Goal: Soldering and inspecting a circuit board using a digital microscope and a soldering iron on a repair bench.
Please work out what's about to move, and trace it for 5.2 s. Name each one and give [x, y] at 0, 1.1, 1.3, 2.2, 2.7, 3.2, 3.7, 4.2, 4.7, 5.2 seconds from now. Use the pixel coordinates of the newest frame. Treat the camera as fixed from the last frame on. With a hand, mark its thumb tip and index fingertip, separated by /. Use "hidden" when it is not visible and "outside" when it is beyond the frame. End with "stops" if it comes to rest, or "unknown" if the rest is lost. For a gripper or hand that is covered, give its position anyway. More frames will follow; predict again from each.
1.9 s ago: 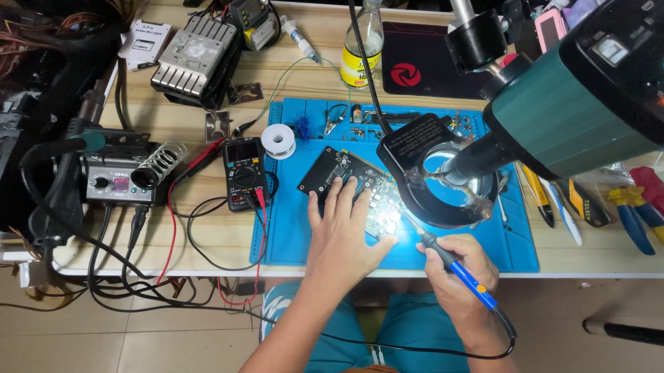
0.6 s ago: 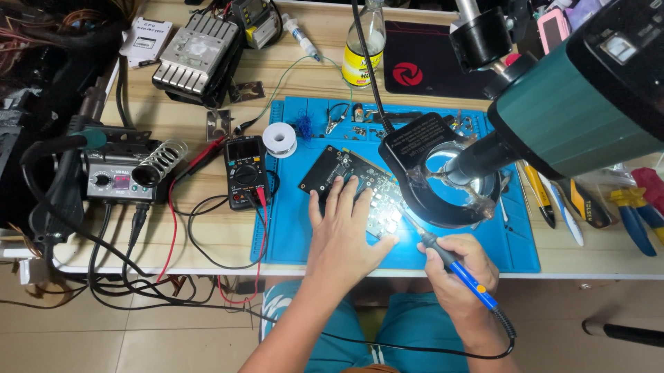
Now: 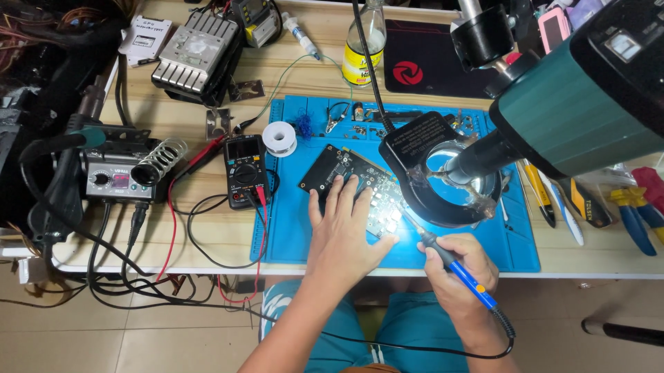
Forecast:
blue-handled soldering iron: [456, 268] [458, 270] [457, 270] [487, 322] [427, 369] [206, 372] outside outside outside outside
left hand: [394, 236]/[369, 190] [393, 237]/[369, 190] [394, 237]/[369, 190] [399, 278]/[382, 253] outside outside outside outside outside outside
right hand: [428, 245]/[440, 242] [429, 248]/[441, 244] [429, 247]/[443, 244] [461, 317]/[476, 303] outside/[432, 362] [424, 337]/[423, 313] [411, 328]/[407, 308] stops

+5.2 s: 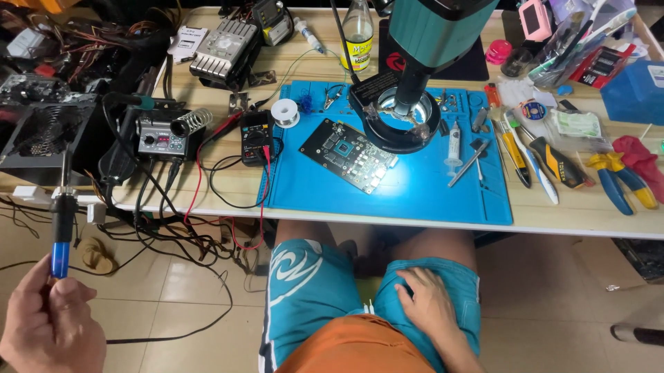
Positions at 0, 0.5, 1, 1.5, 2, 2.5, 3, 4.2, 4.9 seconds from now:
blue-handled soldering iron: [62, 234] [60, 234] [46, 224] [74, 205] [131, 181] [158, 150] [168, 141] stops
silver precision knife: [468, 164] [468, 164] [468, 164] [468, 164] [468, 164] [468, 164] [468, 164] [462, 171] [430, 178]
left hand: [59, 279]/[48, 255] [59, 278]/[46, 257] [39, 274]/[23, 255] [39, 237]/[37, 239] [105, 208]/[99, 204] [140, 168]/[132, 161] [157, 159]/[147, 149] [392, 188]/[368, 138] [387, 189]/[368, 146]
right hand: [398, 286]/[397, 272] [398, 285]/[397, 272] [398, 286]/[397, 273] [399, 286]/[398, 273] [398, 285]/[397, 272] [398, 285]/[397, 273] [399, 285]/[398, 273] [476, 160]/[472, 159] [412, 164]/[411, 165]

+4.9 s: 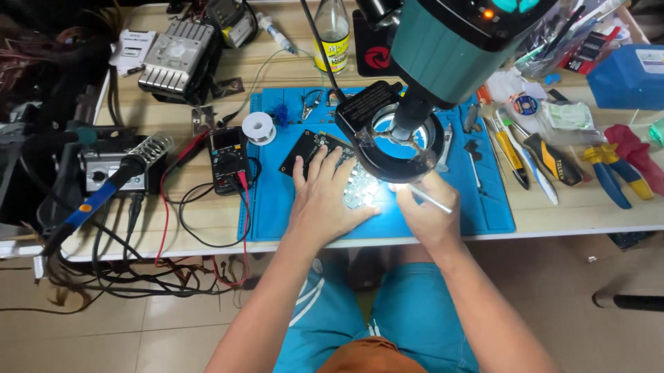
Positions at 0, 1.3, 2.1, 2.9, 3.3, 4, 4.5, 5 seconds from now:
right hand: [405, 184]/[404, 184] [397, 191]/[400, 192] [394, 192]/[397, 193] stops

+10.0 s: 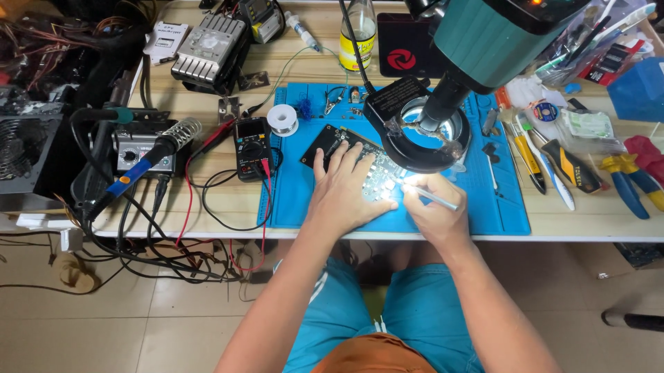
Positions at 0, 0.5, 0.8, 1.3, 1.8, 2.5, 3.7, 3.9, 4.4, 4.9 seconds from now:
silver precision knife: [431, 197] [431, 196] [430, 197] [431, 197] [431, 197] [430, 196] [435, 198] [427, 196] [566, 174] [542, 165]
right hand: [409, 185]/[412, 187] [410, 186]/[413, 187] [410, 186]/[413, 188] [410, 186]/[413, 189] [409, 186]/[413, 188] [411, 185]/[413, 187] [422, 182]/[420, 173] [428, 182]/[421, 167] [524, 174]/[514, 163] [493, 177]/[500, 179]

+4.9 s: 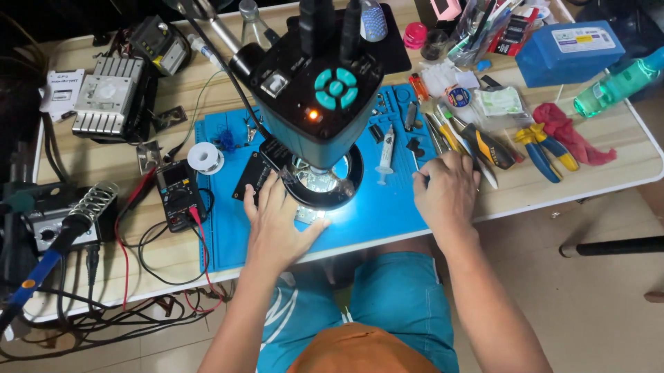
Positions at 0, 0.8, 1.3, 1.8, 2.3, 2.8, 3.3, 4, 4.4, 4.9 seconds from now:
white cotton swab: [416, 164] [406, 174] [352, 231] [346, 209] [372, 190] [384, 191] [396, 190] hidden hidden hidden
glass bottle with yellow label: [257, 36] [257, 36] [257, 36] [257, 36] [257, 36] [258, 51] [280, 58] [293, 66] [290, 64] [297, 59]
small grey bottle cap: [248, 6] hidden hidden hidden hidden [242, 8] [282, 25] hidden hidden hidden
left hand: [327, 223]/[304, 180] [322, 219]/[317, 205] [341, 229]/[340, 222] [332, 208]/[323, 204] [262, 104]/[239, 84] [280, 63]/[246, 25] [290, 73]/[264, 29] [300, 85]/[282, 40] [307, 93]/[284, 55] [304, 61]/[297, 39]
right hand: [418, 176]/[424, 176] [418, 188]/[417, 185] [371, 227]/[363, 231] [363, 208]/[363, 216] [385, 187]/[381, 188] [404, 190]/[403, 179] [372, 90]/[383, 86] [265, 2]/[302, 27] outside/[298, 27] [354, 127]/[372, 138]

